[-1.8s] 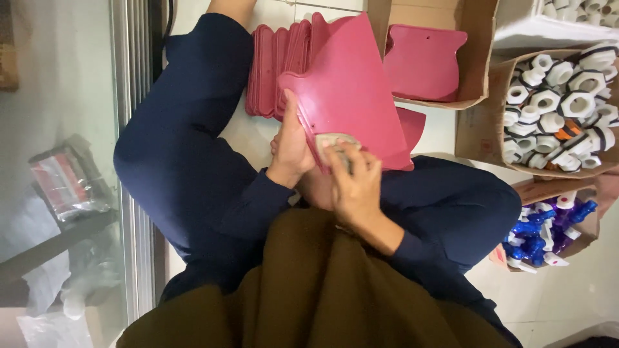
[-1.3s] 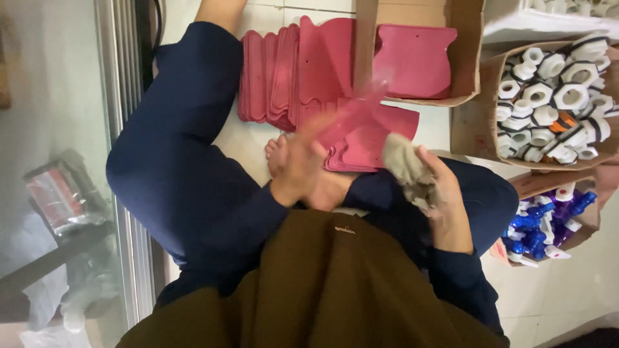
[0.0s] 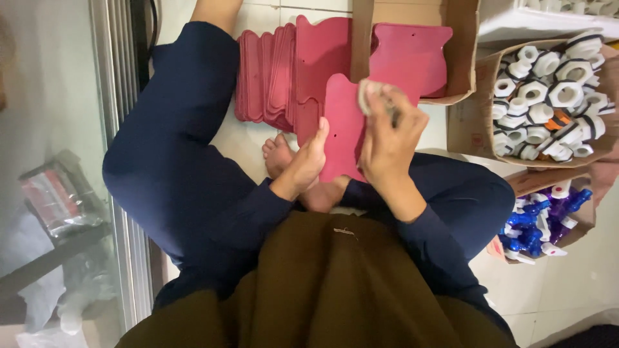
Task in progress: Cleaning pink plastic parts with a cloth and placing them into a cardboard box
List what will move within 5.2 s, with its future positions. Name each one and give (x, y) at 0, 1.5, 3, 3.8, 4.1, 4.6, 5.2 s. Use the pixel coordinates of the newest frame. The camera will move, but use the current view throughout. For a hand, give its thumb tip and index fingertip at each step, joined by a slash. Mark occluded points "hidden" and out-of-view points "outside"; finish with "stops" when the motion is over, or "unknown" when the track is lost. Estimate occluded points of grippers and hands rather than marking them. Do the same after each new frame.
beige cloth: (375, 99) (339, 108) (334, 148) (344, 142) hidden hidden hidden
pink plastic plate: (363, 126) (383, 125) (337, 86) (301, 87) (417, 36) (461, 50) (408, 54)
left hand: (330, 119)/(338, 118) (327, 121)/(340, 115) (280, 98)/(305, 97) (295, 128)/(292, 116) (325, 122)/(328, 95) (315, 113)/(329, 97) (318, 113)/(327, 100)
right hand: (372, 116)/(367, 94) (332, 127)/(322, 107) (339, 155)/(329, 145) (333, 152)/(338, 136) (477, 67)/(472, 66) (523, 42)/(519, 39) (467, 29)/(477, 28)

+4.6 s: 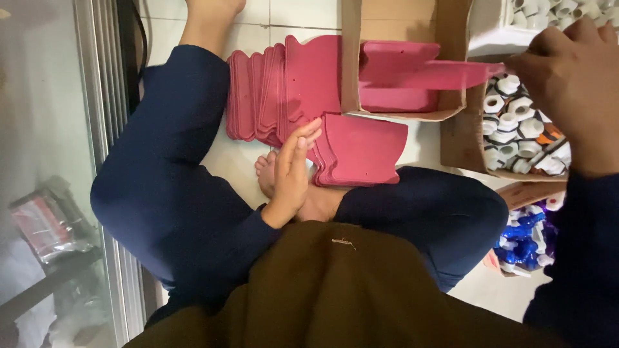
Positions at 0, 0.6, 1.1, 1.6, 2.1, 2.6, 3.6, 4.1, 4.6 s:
beige cloth: hidden hidden (410, 80) (345, 183) (343, 181) (322, 135) (443, 108) (341, 117) (310, 155)
pink plastic plate: (447, 74) (393, 82) stops
pink plastic plate: (363, 150) (363, 150) (363, 150) (350, 153) (301, 191) (283, 171) (308, 205) (311, 207) (313, 186)
left hand: (303, 139)/(317, 121) (308, 136)/(317, 122) (289, 124)/(296, 108) (285, 120)/(284, 102) (344, 171)/(346, 146) (304, 125)/(334, 123) (322, 145)/(334, 138) (319, 142)/(342, 133) (288, 132)/(309, 138)
right hand: (511, 60)/(507, 58) (456, 46)/(466, 45) (388, 98)/(395, 65) (337, 185)/(346, 166) (331, 167)/(339, 152) (310, 161)/(314, 131) (447, 97)/(456, 76) (339, 129)/(332, 112) (306, 150)/(309, 170)

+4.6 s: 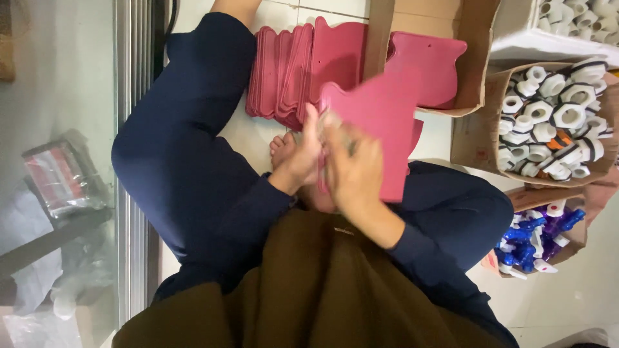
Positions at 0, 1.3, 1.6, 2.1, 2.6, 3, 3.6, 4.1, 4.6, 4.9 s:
beige cloth: (337, 130) (361, 138) (348, 150) (423, 178) (439, 178) (429, 120) (358, 132) (520, 93) (384, 91) (348, 116)
pink plastic plate: (373, 130) (346, 91) (344, 93) (408, 133) (389, 114) (371, 114) (399, 126) (391, 132) (377, 140) (390, 134)
left hand: (316, 106)/(330, 118) (292, 83)/(325, 85) (289, 80)/(321, 82) (338, 145)/(369, 127) (320, 104)/(328, 86) (335, 109)/(334, 106) (341, 125)/(353, 119) (336, 120)/(340, 120) (336, 129)/(344, 125) (339, 127)/(352, 124)
right hand: (333, 124)/(334, 146) (327, 149)/(337, 180) (352, 145)/(346, 165) (449, 139)/(419, 142) (431, 157)/(424, 138) (428, 127)/(438, 110) (412, 108)/(406, 86) (514, 99)/(528, 86) (379, 109)/(373, 91) (352, 124)/(347, 104)

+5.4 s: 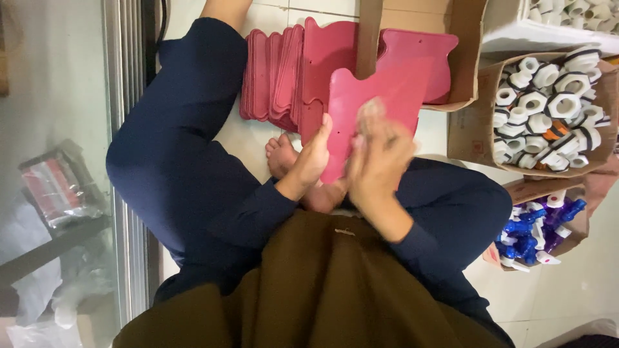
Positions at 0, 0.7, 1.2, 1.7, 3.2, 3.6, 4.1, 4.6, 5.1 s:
beige cloth: (372, 116) (328, 155) (394, 154) hidden (386, 107) (330, 131) (352, 130) (351, 126) (345, 116)
pink plastic plate: (372, 111) (349, 92) (355, 81) (452, 64) (415, 65) stops
left hand: (323, 118)/(338, 128) (294, 97)/(298, 118) (336, 132)/(329, 115) (362, 147)/(360, 108) (341, 121)/(345, 109) (336, 121)/(328, 104) (323, 120)/(329, 109) (314, 113)/(318, 99) (333, 126)/(327, 105)
right hand: (357, 134)/(366, 119) (324, 162)/(318, 151) (394, 147)/(394, 139) (472, 103)/(492, 125) (396, 77)/(370, 91) (367, 116)/(361, 108) (391, 116)/(386, 114) (385, 133)/(382, 115) (359, 144)/(358, 121)

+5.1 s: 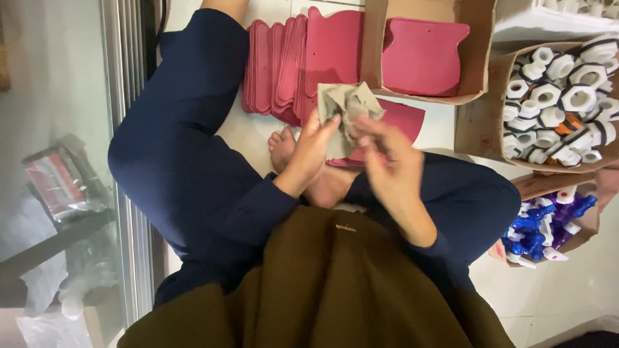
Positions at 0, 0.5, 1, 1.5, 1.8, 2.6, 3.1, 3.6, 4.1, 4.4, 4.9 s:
beige cloth: (350, 110) (354, 123) (372, 114) (350, 146) (357, 145) (385, 131) (357, 117) (350, 116) (351, 109) (460, 72) (403, 94)
pink plastic plate: (397, 124) (397, 124) (397, 124) (397, 124) (386, 124) (356, 127) (366, 122) (368, 121) (376, 120) (376, 129) (362, 130)
left hand: (338, 120)/(331, 98) (345, 124)/(348, 104) (364, 156)/(370, 116) (325, 106)/(328, 87) (326, 107)/(329, 89) (360, 138)/(360, 105) (338, 100)/(364, 102) (329, 102)/(366, 108) (337, 114)/(351, 105) (334, 118)/(337, 114) (328, 113)/(333, 107)
right hand: (364, 139)/(364, 115) (369, 133)/(368, 119) (358, 132)/(379, 104) (344, 166)/(362, 138) (355, 163)/(363, 140) (389, 127)/(400, 110) (340, 143)/(369, 105) (330, 147)/(333, 116) (345, 127)/(343, 102) (462, 80)/(460, 60) (418, 106)/(421, 81)

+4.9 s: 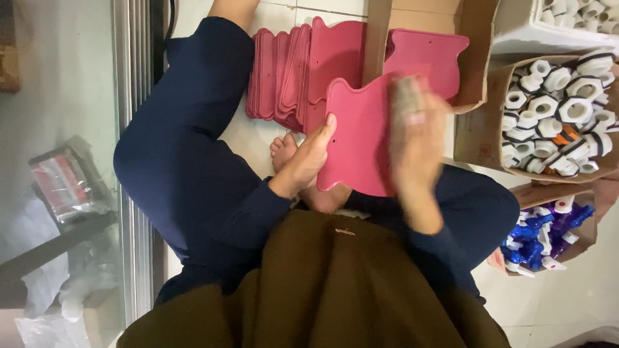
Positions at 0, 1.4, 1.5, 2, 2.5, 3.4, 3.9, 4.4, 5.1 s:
beige cloth: (406, 102) (448, 94) (391, 99) (353, 112) (336, 143) (328, 151) (341, 147) (371, 152) (337, 199)
pink plastic plate: (372, 135) (372, 135) (371, 136) (375, 128) (361, 113) (350, 91) (348, 84) (357, 111) (343, 80)
left hand: (332, 119)/(337, 113) (343, 119)/(348, 114) (341, 116)/(348, 113) (336, 113)/(334, 113) (315, 96)/(330, 116) (303, 95)/(331, 93) (291, 85)/(323, 78) (309, 87)/(338, 93) (309, 84)/(296, 81)
right hand: (421, 114)/(424, 89) (460, 102)/(455, 92) (388, 117)/(394, 104) (363, 121)/(351, 101) (348, 146)/(332, 134) (377, 141)/(371, 122) (353, 160)/(338, 147) (382, 161)/(367, 156) (349, 197)/(337, 197)

